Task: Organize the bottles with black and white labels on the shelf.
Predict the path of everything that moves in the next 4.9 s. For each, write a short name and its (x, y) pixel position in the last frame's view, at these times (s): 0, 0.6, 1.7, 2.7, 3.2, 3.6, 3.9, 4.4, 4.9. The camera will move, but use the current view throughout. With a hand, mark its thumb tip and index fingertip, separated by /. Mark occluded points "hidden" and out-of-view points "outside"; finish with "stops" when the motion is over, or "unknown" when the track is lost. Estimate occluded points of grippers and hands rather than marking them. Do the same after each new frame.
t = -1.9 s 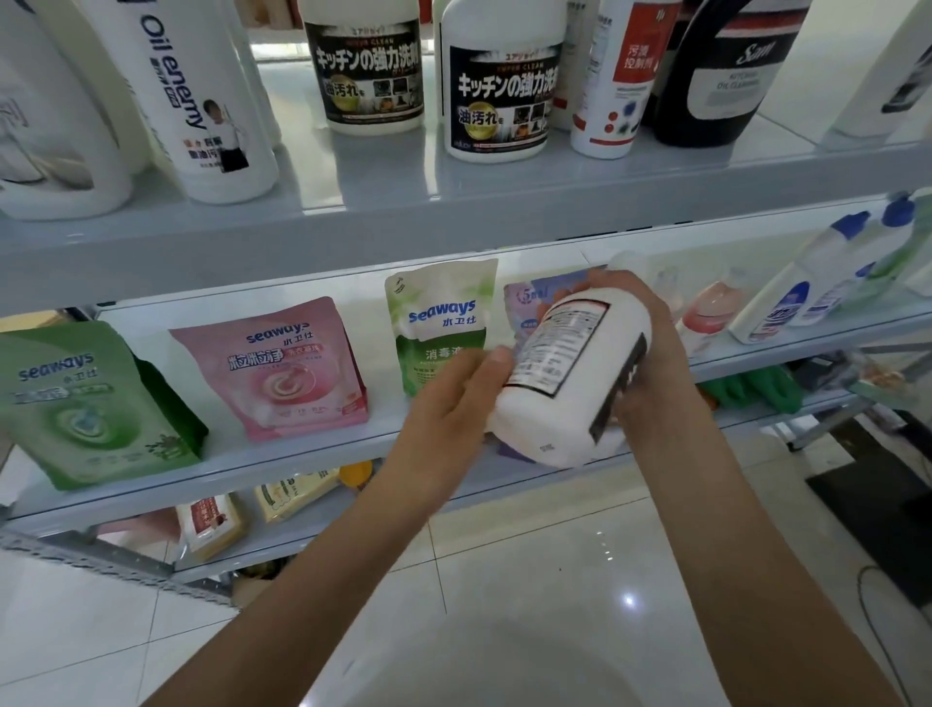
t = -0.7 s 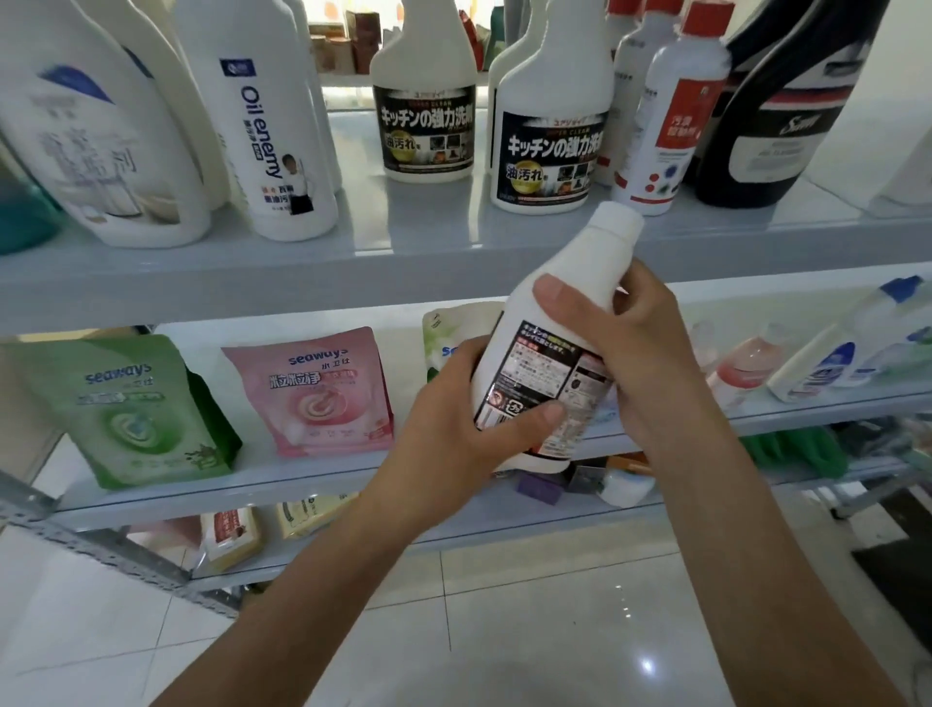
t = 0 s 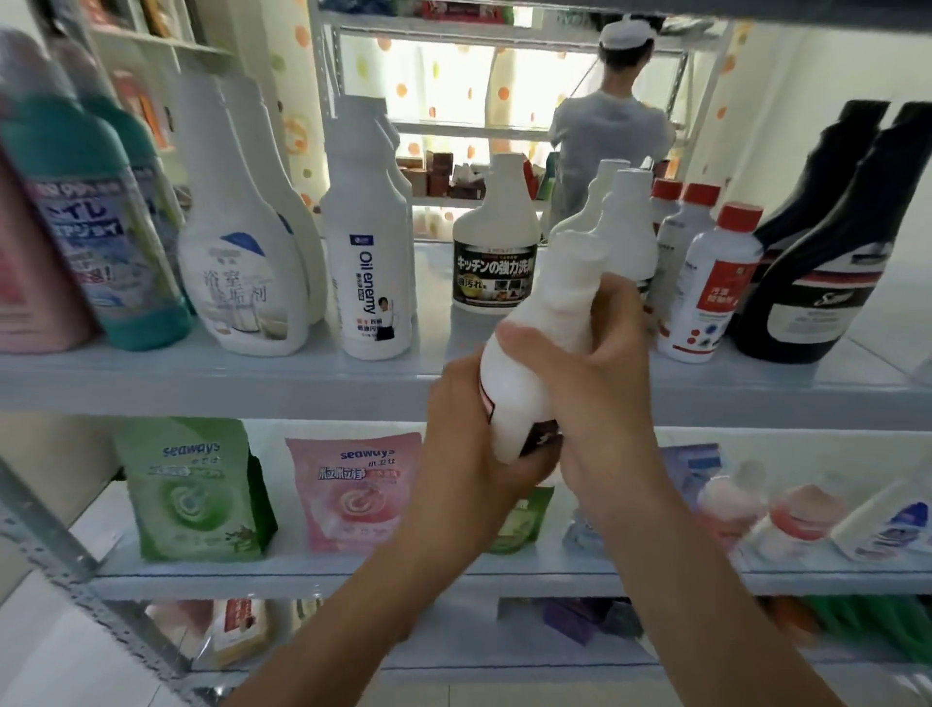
white kitchen cleaner bottle with black label: (536, 357) (506, 293) (501, 277) stops
white kitchen cleaner bottle with black label: (623, 241) (623, 241) (656, 405) (615, 590) (632, 578) (609, 572) (613, 582) (614, 578) (606, 552)
left hand: (573, 453)/(507, 355) (503, 326)/(475, 268) (653, 493)/(619, 378) (620, 697)/(644, 623) (621, 624)/(595, 546) (601, 626)/(590, 564) (579, 580)/(596, 576) (617, 628)/(589, 518) (624, 652)/(576, 527)
right hand: (495, 330)/(562, 276) (551, 235)/(593, 198) (662, 330)/(711, 321) (600, 489)/(612, 482) (629, 474)/(641, 489) (623, 485)/(625, 485) (624, 487)/(632, 493) (640, 483)/(611, 498) (617, 486)/(626, 478)

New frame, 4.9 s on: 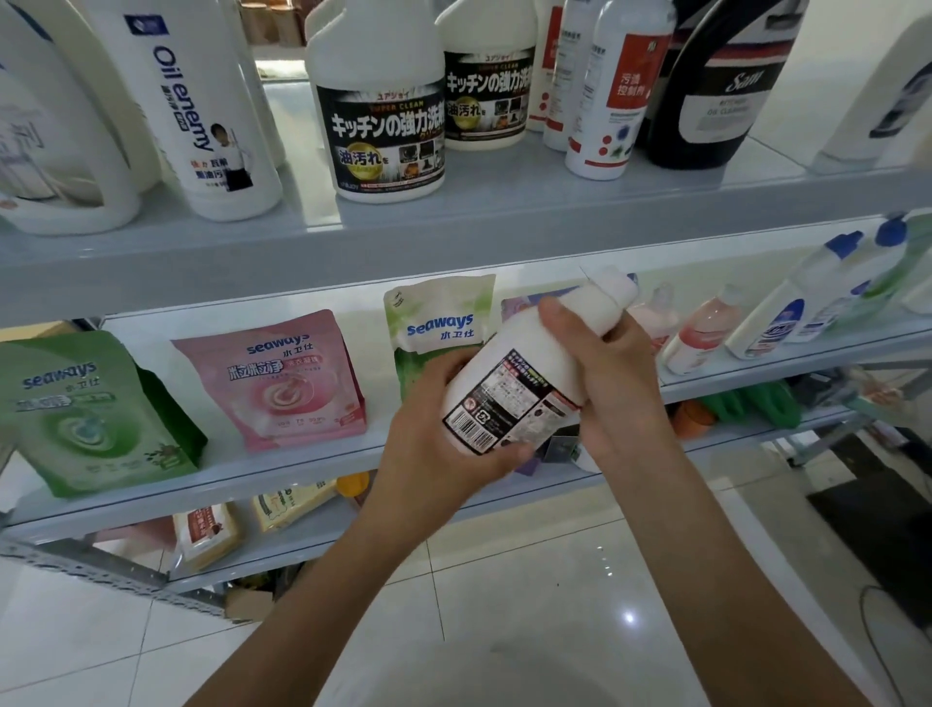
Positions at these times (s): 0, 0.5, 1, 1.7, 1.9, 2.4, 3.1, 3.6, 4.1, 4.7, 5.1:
white kitchen cleaner bottle with black label: (379, 96) (379, 96) (379, 96) (388, 101) (383, 99) (244, 128) (155, 112) (269, 111) (354, 65) (379, 137) (379, 137)
white kitchen cleaner bottle with black label: (527, 376) (567, 376) (554, 266) (518, 102) stops
white kitchen cleaner bottle with black label: (320, 20) (320, 20) (320, 20) (320, 20) (320, 20) (320, 20) (336, 54) (450, 123) (529, 285) (537, 450) (524, 452)
left hand: (548, 456)/(496, 358) (522, 372)/(558, 374) (571, 325)/(531, 242) (421, 129)/(334, 59) (424, 138)/(329, 56) (323, 179)/(176, 76) (262, 194)/(125, 113) (346, 186)/(231, 88) (385, 97)/(266, 42) (525, 431)/(544, 446) (472, 389)/(486, 410)
right hand: (531, 309)/(543, 305) (568, 241)/(570, 250) (520, 142)/(544, 142) outside outside (351, 104)/(360, 27) outside (458, 77)/(493, 71) (547, 210)/(577, 216) (551, 365)/(554, 351) (528, 375)/(540, 385)

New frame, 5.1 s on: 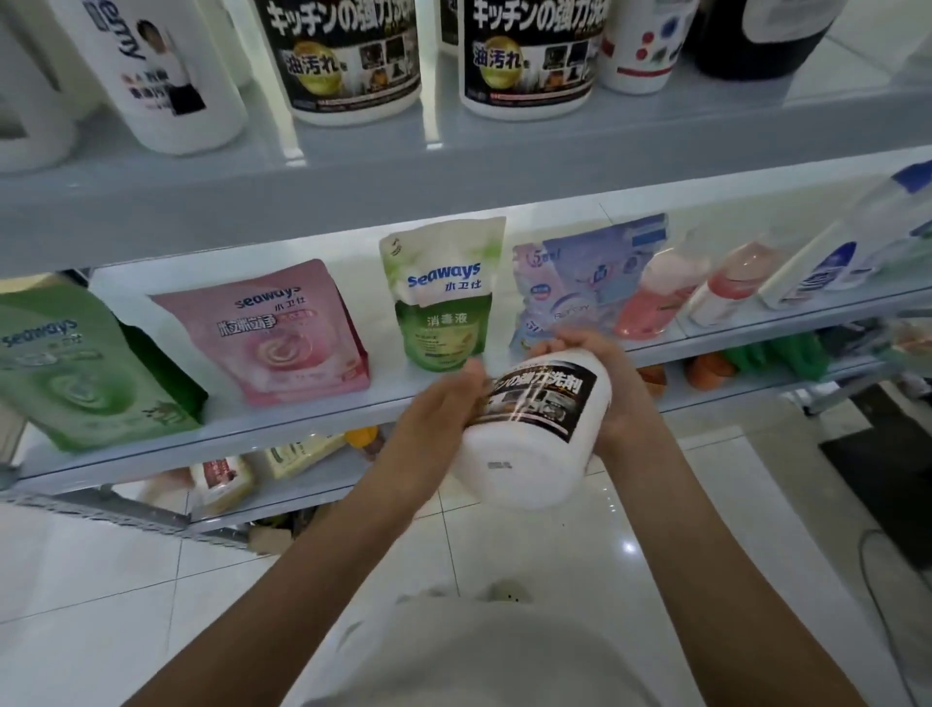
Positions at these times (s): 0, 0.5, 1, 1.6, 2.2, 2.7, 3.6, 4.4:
white kitchen cleaner bottle with black label: (533, 29) (533, 29) (533, 29) (533, 29) (533, 29) (533, 29) (533, 29) outside
white kitchen cleaner bottle with black label: (536, 423) (521, 386) (535, 408) (532, 376) (550, 394) (515, 236) outside outside
left hand: (478, 354)/(494, 374) (530, 380)/(481, 341) (523, 478)/(498, 365) (543, 412)/(467, 303) (513, 396)/(529, 411) (527, 335)/(445, 207) (343, 85)/outside (399, 77)/outside
right hand: (542, 335)/(555, 347) (579, 303)/(557, 299) (560, 298)/(572, 317) (548, 282)/(536, 287) (567, 295)/(519, 275) (546, 148)/(541, 98) (363, 79)/outside outside

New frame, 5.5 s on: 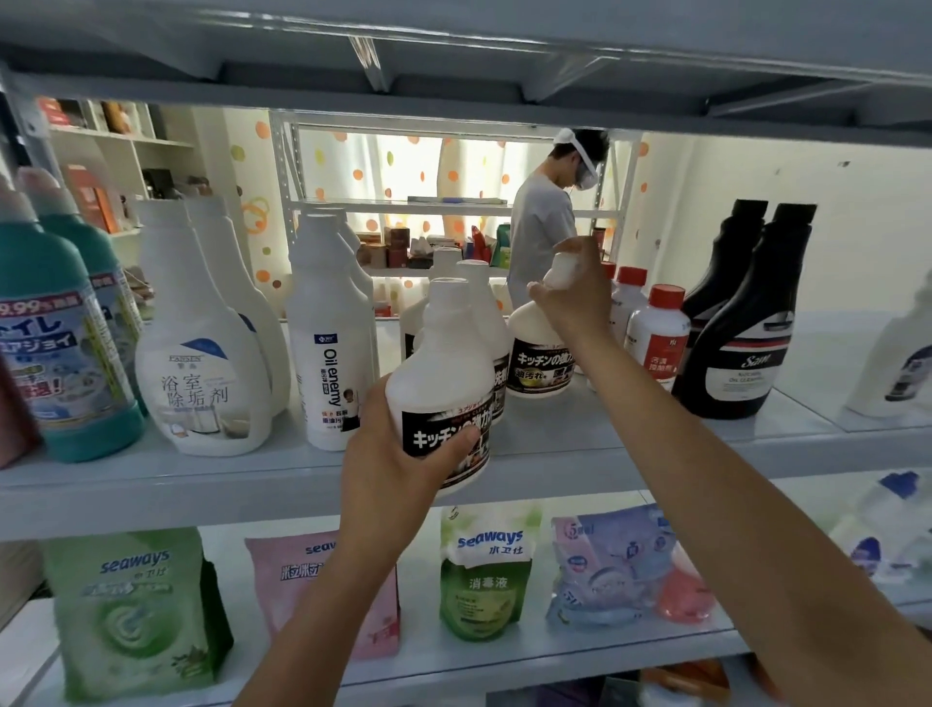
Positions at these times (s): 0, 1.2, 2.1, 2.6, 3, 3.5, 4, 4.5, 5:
white kitchen cleaner bottle with black label: (441, 396) (553, 353) (542, 336) stops
white kitchen cleaner bottle with black label: (543, 338) (680, 533) outside (713, 688) outside (700, 683) (692, 642) (717, 635) (649, 499)
left hand: (473, 433)/(417, 374) (592, 388)/(524, 334) outside outside/(685, 664) outside outside/(712, 694) (731, 701)/(683, 612) (667, 625)/(698, 636) (668, 577)/(621, 485)
right hand: (532, 280)/(565, 243) (701, 485)/(736, 459) (698, 579)/(721, 596) (704, 562)/(738, 589) (703, 530)/(734, 547) (673, 539)/(696, 564) (705, 542)/(725, 545) (731, 481)/(731, 515) (658, 388)/(687, 400)

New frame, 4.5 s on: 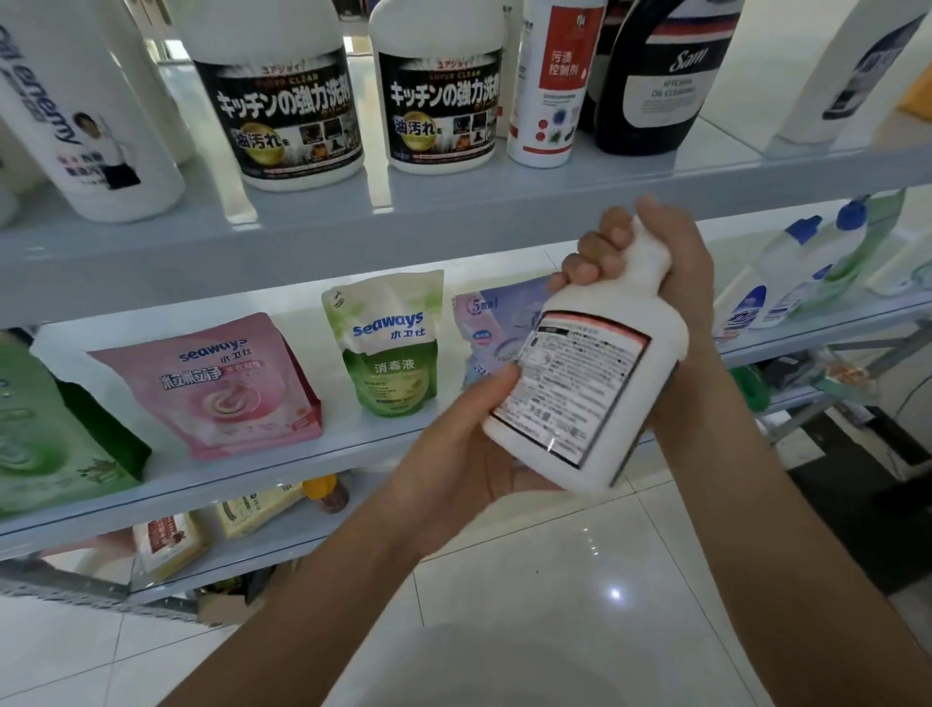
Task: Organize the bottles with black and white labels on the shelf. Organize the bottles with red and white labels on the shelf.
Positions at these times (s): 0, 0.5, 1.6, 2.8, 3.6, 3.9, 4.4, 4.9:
white kitchen cleaner bottle with black label: (590, 372) (530, 242) (433, 78) (433, 87) stops
red-capped bottle with red and white label: (555, 73) (555, 73) (555, 73) (555, 73) (697, 303) (773, 343) (725, 357) (674, 364)
left hand: (530, 363)/(567, 373) (530, 313)/(488, 218) outside (393, 144)/(349, 90) (805, 112)/(807, 142) (841, 261)/(841, 273) (738, 261)/(756, 278) (672, 282)/(679, 293)
right hand: (623, 200)/(616, 241) (532, 55)/(574, 74) outside (533, 38)/outside (699, 383)/(630, 311) (747, 414)/(751, 355) (716, 392)/(713, 361) (672, 398)/(669, 382)

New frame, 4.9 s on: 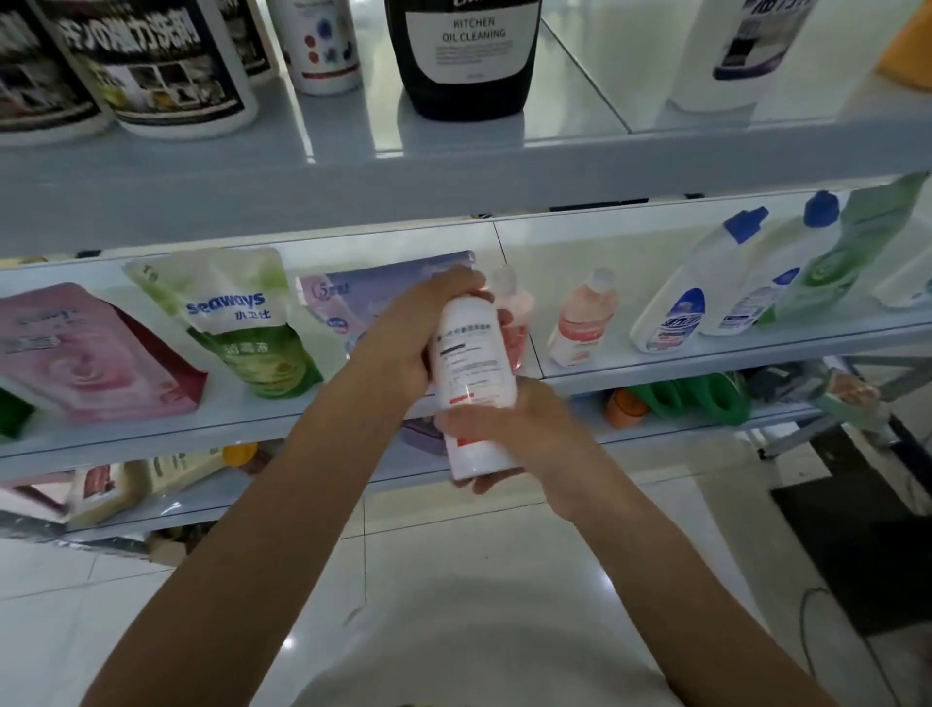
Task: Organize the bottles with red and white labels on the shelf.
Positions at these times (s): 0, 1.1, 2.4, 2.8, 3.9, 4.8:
red-capped bottle with red and white label: (475, 382) (476, 378) (432, 361) (442, 271) (103, 12) (274, 0)
red-capped bottle with red and white label: (317, 35) (317, 35) (317, 35) (317, 35) outside (443, 37)
left hand: (492, 282)/(489, 297) (478, 291)/(479, 307) (452, 248)/(462, 280) (483, 224)/(442, 213) (205, 93)/(66, 5) (326, 60)/outside
right hand: (424, 427)/(444, 405) (484, 369)/(423, 394) (417, 422)/(419, 366) (424, 359)/(462, 288) (265, 50)/outside (372, 139)/(438, 43)

